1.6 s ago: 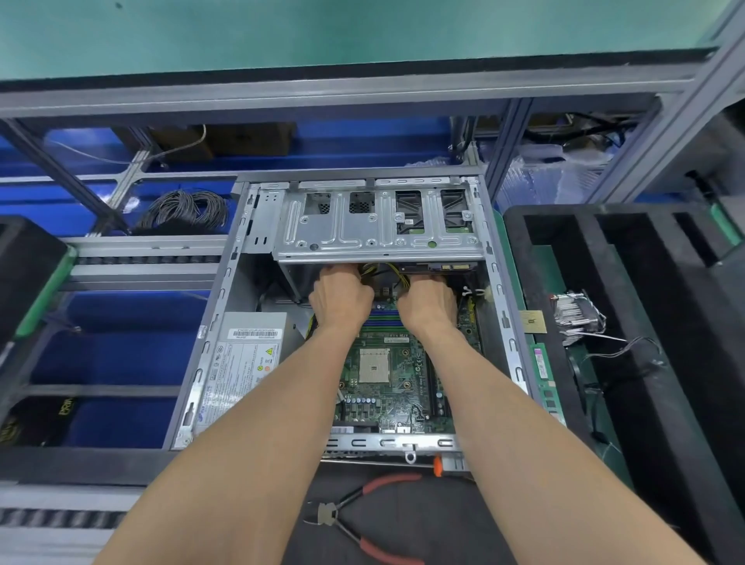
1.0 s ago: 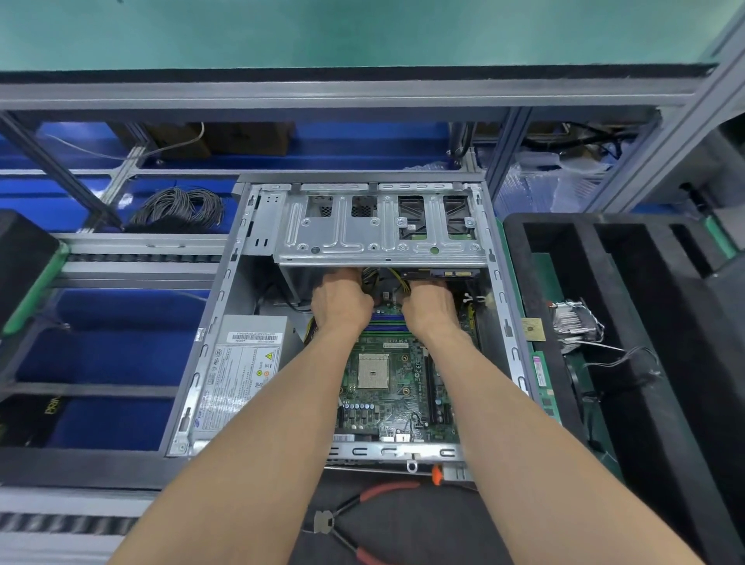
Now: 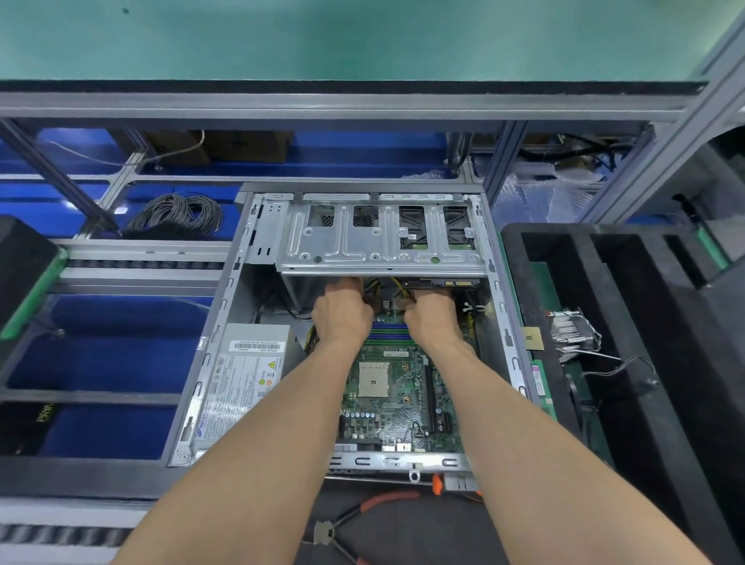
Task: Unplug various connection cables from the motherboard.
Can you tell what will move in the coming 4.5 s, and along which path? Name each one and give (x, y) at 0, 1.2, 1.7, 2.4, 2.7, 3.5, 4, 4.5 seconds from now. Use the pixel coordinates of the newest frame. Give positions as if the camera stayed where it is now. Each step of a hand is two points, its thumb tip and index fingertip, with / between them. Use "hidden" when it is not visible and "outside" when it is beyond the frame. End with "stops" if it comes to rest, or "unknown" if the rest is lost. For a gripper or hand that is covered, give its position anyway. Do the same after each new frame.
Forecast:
yellow and black power cable bundle: (393, 284) (305, 336) stops
thick black cable: hidden (351, 291) (344, 296) (341, 288) (341, 291) (340, 291) (333, 296) (329, 295)
left hand: (357, 306)/(354, 299) (339, 300)/(330, 299) (323, 292)/(318, 288) (309, 295)/(326, 290) (316, 298)/(315, 305) (303, 312)/(308, 323) (306, 305)/(319, 304) (308, 304)/(320, 306)
right hand: (416, 304)/(412, 309) (377, 314)/(371, 297) (373, 309)/(366, 309) (372, 327)/(335, 302) (373, 327)/(335, 302) (365, 324)/(344, 302) (324, 310)/(331, 303) (329, 313)/(331, 312)

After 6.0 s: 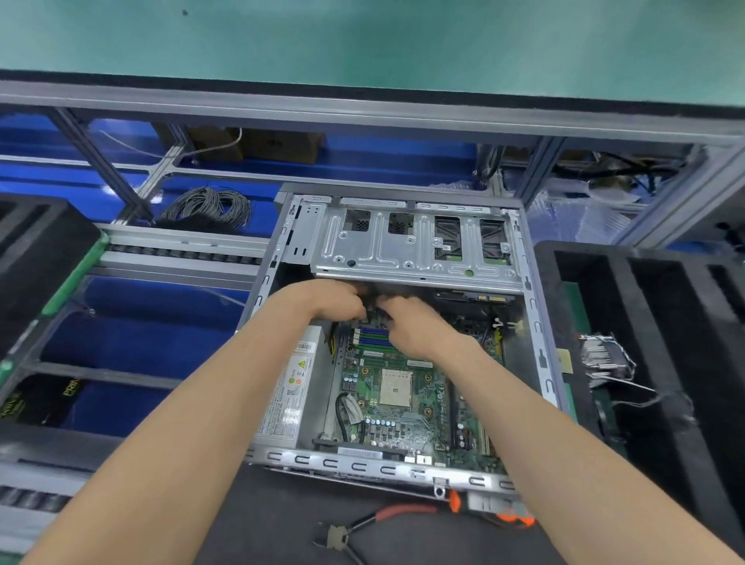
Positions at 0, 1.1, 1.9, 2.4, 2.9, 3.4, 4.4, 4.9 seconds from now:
left hand: (356, 314)/(351, 318) (450, 452)/(440, 428) (445, 452)/(438, 440) stops
right hand: (398, 322)/(375, 296) (455, 356)/(443, 350) (451, 360)/(439, 346) (456, 358)/(440, 346) (454, 359)/(439, 349) (455, 357)/(439, 349) (453, 353)/(440, 344) (450, 352)/(439, 345)

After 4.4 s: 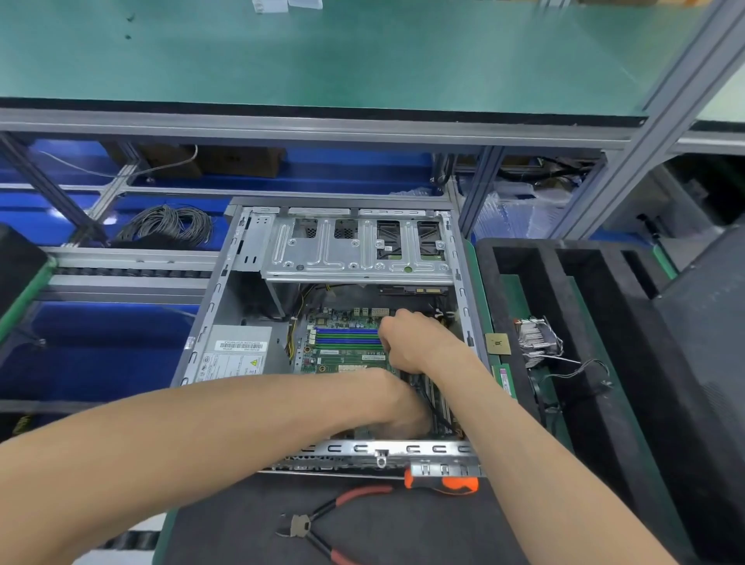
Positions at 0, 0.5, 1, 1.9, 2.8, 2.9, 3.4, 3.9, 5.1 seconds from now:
right hand: (400, 344)/(388, 338) (397, 343)/(388, 338) (394, 343)/(390, 337) (397, 340)/(392, 335) (385, 327)/(380, 322) (385, 318)/(381, 318) (456, 249)/(463, 249) (459, 248)/(457, 272) (457, 248)/(444, 264)

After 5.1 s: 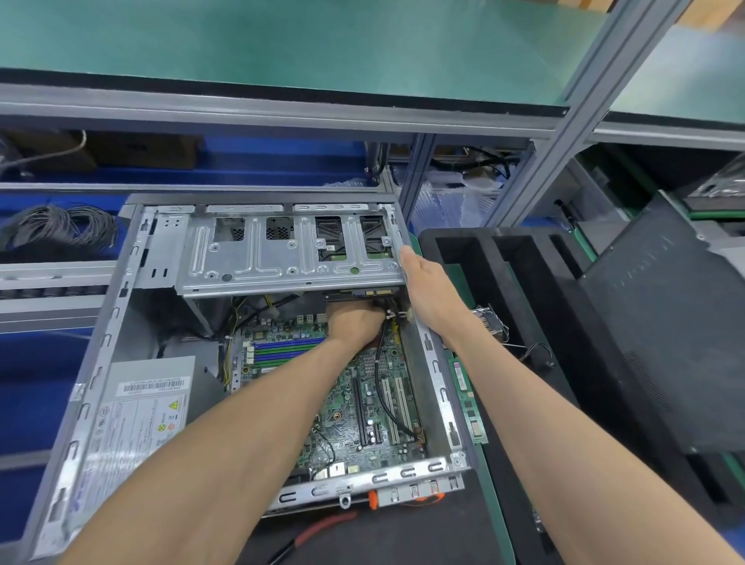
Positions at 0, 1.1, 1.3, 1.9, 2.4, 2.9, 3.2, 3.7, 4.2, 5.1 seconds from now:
black cable with yellow connector: (377, 375) (377, 375) (377, 375) (377, 375) (377, 375) (377, 375) (377, 375) (377, 375) (377, 375) (380, 390)
left hand: (369, 304)/(370, 315) (339, 300)/(327, 295) (355, 309)/(347, 314) (405, 324)/(382, 327) (403, 323)/(386, 326) (400, 321)/(383, 325) (402, 318)/(383, 320) (400, 318)/(382, 328) (374, 313)/(363, 332) (398, 362)/(366, 363)
right hand: (405, 244)/(391, 260) (406, 243)/(392, 267) (407, 244)/(395, 273) (405, 244)/(392, 273) (406, 243)/(392, 269) (405, 244)/(393, 274) (406, 244)/(395, 276) (406, 243)/(395, 277) (406, 244)/(395, 271) (406, 244)/(393, 271)

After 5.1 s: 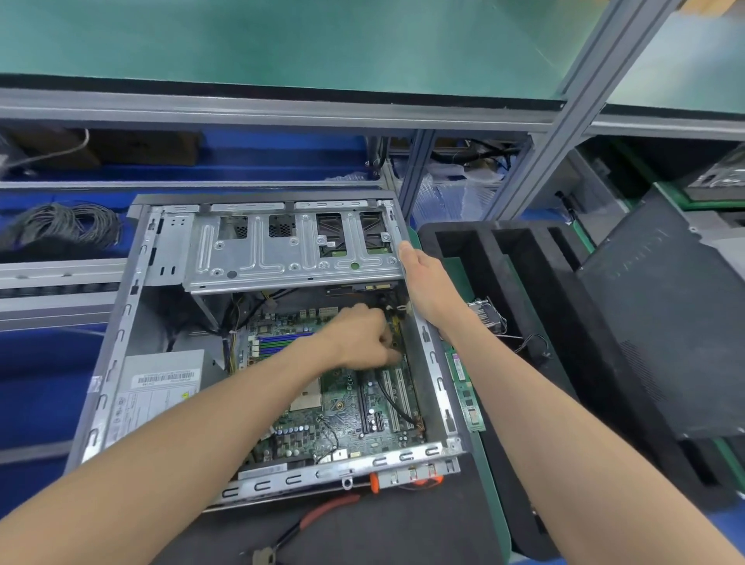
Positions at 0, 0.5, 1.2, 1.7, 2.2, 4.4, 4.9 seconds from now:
black cable with yellow connector: (381, 380) (409, 412) (416, 421) (417, 420) (418, 415) hidden (355, 316)
left hand: (398, 354)/(367, 355) (427, 426)/(421, 408) (418, 419)/(394, 412) (421, 420)/(397, 412) (422, 419)/(403, 409) unknown

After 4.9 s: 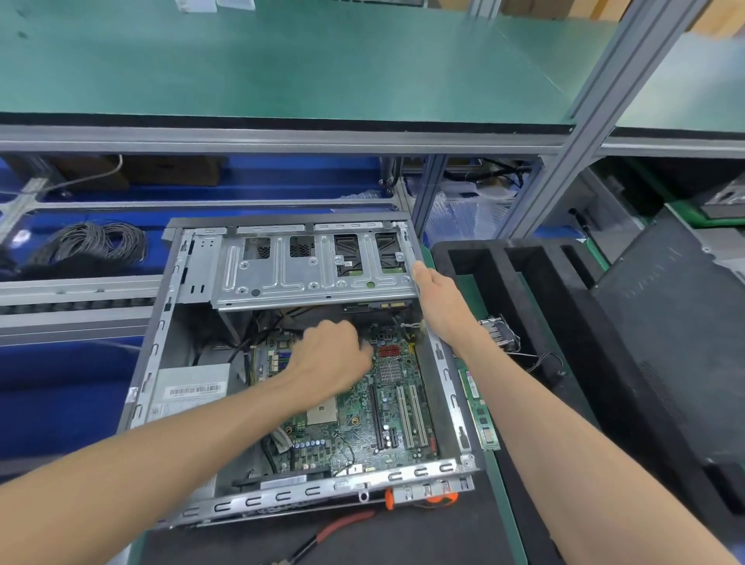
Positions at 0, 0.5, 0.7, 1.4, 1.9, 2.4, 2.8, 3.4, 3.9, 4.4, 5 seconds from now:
black cable with yellow connector: (370, 332) (380, 361) (362, 335) (334, 315) (332, 331) (345, 357) stops
thick black cable: (274, 326) (274, 326) (274, 326) (300, 329) (296, 347) (299, 349) (298, 351) (302, 353) (302, 354) (324, 341) (309, 363)
left hand: (366, 337)/(343, 362) (388, 326)/(394, 351) (356, 350)/(355, 335) (303, 331)/(306, 340) (288, 361)/(294, 314) (274, 363)/(280, 347) (256, 363)/(256, 353) (260, 352)/(259, 341) (261, 352)/(259, 339) (312, 342)/(312, 355) (344, 413)/(339, 429)
right hand: (418, 260)/(407, 280) (418, 260)/(407, 278) (418, 260)/(407, 273) (418, 261)/(407, 286) (418, 261)/(406, 284) (418, 260)/(408, 285) (418, 261)/(408, 282) (420, 261)/(410, 282) (420, 259)/(409, 269) (419, 263)/(414, 278) (427, 310)/(441, 282)

